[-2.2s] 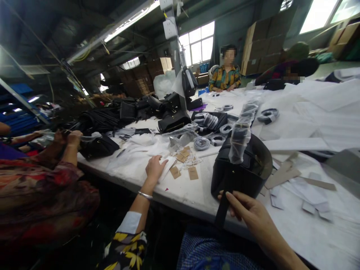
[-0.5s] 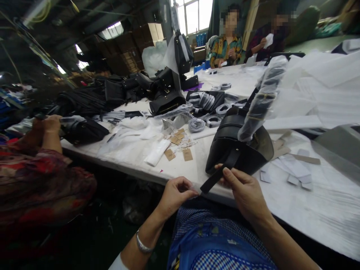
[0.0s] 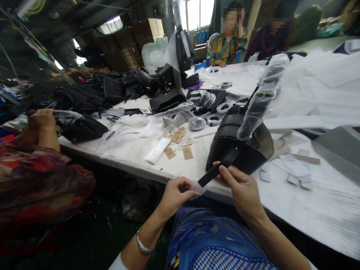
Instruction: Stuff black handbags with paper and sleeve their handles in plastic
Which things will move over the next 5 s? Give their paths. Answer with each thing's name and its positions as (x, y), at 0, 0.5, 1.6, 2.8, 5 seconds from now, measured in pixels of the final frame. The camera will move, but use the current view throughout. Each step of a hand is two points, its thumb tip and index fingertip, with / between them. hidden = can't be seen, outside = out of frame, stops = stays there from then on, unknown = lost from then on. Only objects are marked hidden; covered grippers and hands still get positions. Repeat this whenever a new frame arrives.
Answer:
clear plastic sleeve: (196, 188) (194, 195) (217, 170) (222, 169) hidden
left hand: (201, 194)/(195, 190) (203, 188)/(199, 187) (218, 156)/(219, 159) (215, 183)/(218, 179) unknown
right hand: (220, 170)/(215, 164) (218, 171)/(212, 168) (223, 158)/(221, 164) (226, 157)/(227, 174) outside

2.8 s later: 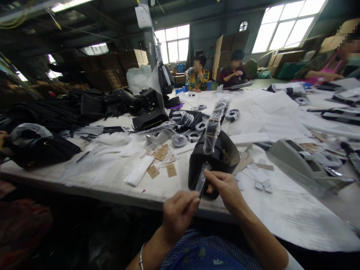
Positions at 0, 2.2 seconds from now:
right hand: (205, 170)/(207, 187) (321, 184)/(324, 192)

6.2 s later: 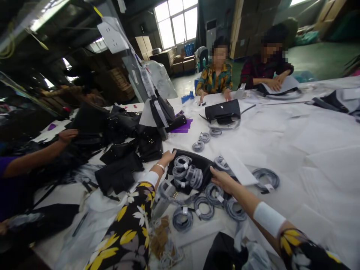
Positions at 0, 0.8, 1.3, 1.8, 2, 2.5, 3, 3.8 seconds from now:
black handbag with plastic-wrapped handle: (225, 255) (225, 255) (225, 255) (225, 255) (225, 255) (225, 255) outside outside
black handbag with gold studs: (192, 170) (182, 138) (221, 150) (218, 109) stops
right hand: (209, 167)/(209, 172) (209, 154)/(217, 140) (241, 149)/(240, 154) (220, 120)/(218, 120) (243, 183)/(239, 180) outside outside/(234, 248) outside

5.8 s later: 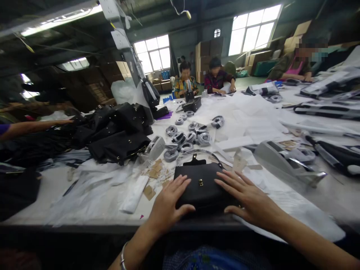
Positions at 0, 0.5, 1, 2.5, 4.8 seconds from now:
left hand: (192, 206)/(188, 180) (195, 219)/(197, 189) (190, 205)/(201, 196) (199, 216)/(206, 202) unknown
right hand: (227, 204)/(216, 181) (224, 206)/(211, 185) (219, 200)/(204, 192) (204, 192)/(201, 192) (248, 130)/(250, 129)

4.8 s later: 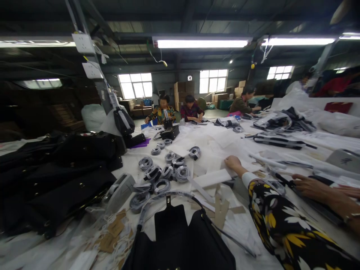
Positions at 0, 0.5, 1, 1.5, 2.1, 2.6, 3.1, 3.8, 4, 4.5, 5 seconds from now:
black handbag with plastic-wrapped handle: hidden hidden (176, 269) (168, 269) outside outside (172, 267) (172, 264) (174, 263) (178, 255) (174, 246)
white paper sheet: (222, 156) (221, 157) (228, 158) (175, 268) (174, 266) (176, 266) (177, 263) (177, 262) (178, 265) (179, 253) (174, 244)
right hand: (223, 161)/(224, 160) (223, 160)/(224, 160) (236, 138)/(237, 138) outside outside outside outside outside outside/(178, 261) outside/(181, 251) (185, 230)/(187, 228)

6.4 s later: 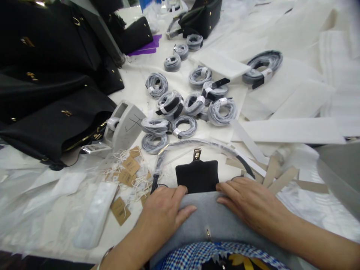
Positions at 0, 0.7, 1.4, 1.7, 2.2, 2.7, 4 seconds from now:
black handbag with plastic-wrapped handle: (204, 219) (206, 219) (208, 244) (206, 236) (205, 239) (204, 247) (210, 244)
white paper sheet: (205, 219) (210, 223) (223, 240) (221, 243) (220, 249) (213, 257) (215, 245)
white foam strip: (290, 130) (290, 130) (290, 130) (290, 130) (290, 130) (290, 130) (322, 133)
left hand: (192, 206)/(184, 196) (208, 257)/(202, 207) (206, 251)/(205, 210) (207, 254)/(199, 216) (205, 256)/(192, 230) outside outside
right hand: (218, 199)/(222, 196) (217, 196)/(216, 189) (215, 214)/(199, 211) (221, 253)/(207, 244) (211, 250)/(203, 234) (212, 243)/(207, 236) outside

